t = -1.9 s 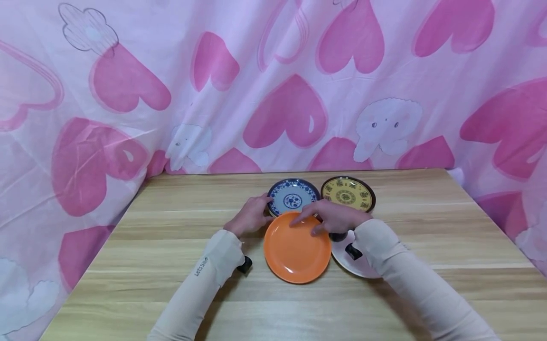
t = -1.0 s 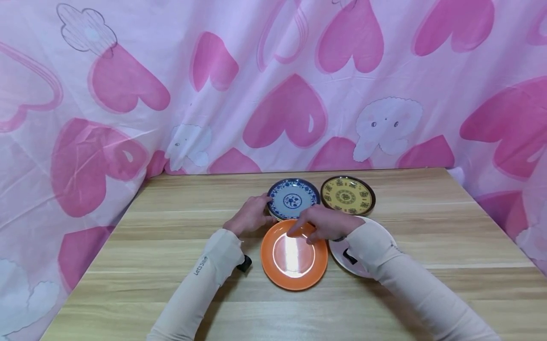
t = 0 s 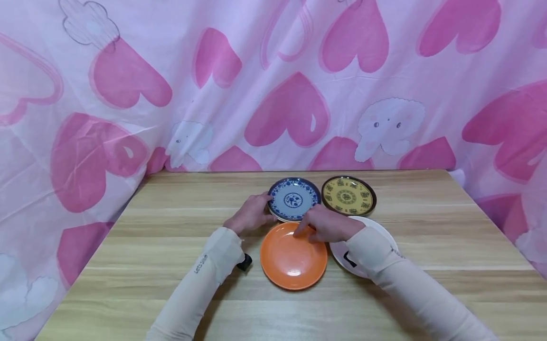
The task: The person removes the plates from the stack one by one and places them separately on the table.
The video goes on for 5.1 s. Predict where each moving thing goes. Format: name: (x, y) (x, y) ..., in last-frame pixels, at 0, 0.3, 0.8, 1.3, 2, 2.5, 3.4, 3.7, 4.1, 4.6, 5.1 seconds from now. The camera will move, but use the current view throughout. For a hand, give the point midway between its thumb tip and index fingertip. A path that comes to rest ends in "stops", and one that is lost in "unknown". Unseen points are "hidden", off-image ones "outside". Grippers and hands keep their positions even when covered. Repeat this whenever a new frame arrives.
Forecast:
blue and white patterned plate: (294, 199) (294, 199) (294, 199) (294, 199) (294, 199) (294, 199) (293, 200) (291, 200) (285, 201) (285, 200) (281, 199)
left hand: (277, 209) (277, 208) (277, 209) (277, 208) (270, 204) (272, 201) (271, 200) (272, 201) (271, 201) (270, 201) (265, 201)
right hand: (301, 240) (302, 239) (303, 240) (304, 239) (305, 217) (314, 202) (317, 203) (316, 201) (313, 203) stops

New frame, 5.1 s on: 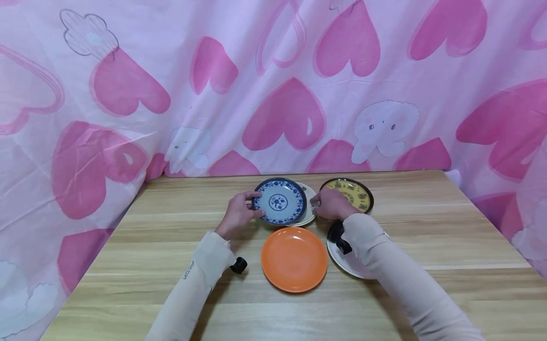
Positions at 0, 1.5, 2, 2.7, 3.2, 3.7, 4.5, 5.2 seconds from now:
blue and white patterned plate: (279, 202) (267, 200) (258, 203) (249, 210) (242, 217) (237, 225) (231, 239) (227, 250)
left hand: (263, 204) (250, 205) (241, 209) (231, 214) (223, 221) (217, 225) (212, 235) (209, 246)

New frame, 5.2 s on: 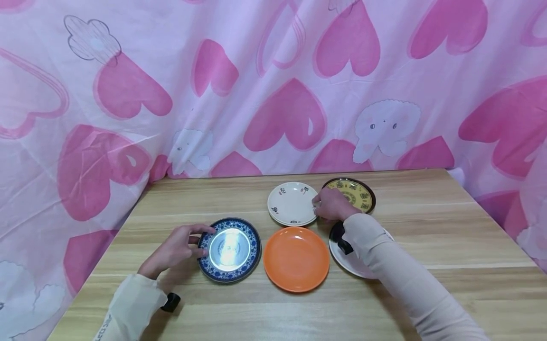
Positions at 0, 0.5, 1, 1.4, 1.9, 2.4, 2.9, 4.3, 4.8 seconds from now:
left hand: (211, 247) (210, 251) (211, 256) (210, 258) (209, 256) (209, 255) (232, 222) (270, 207) (272, 203)

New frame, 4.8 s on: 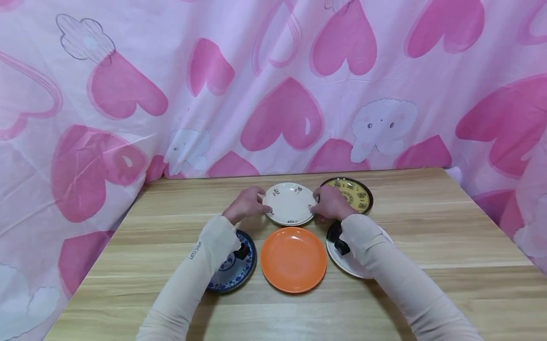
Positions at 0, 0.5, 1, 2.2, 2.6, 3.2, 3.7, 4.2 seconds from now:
cream plate with flower motifs: (289, 204) (286, 204) (283, 204) (264, 197) (258, 198) (242, 202) stops
left hand: (269, 203) (270, 204) (267, 207) (249, 201) (242, 200) (226, 204) stops

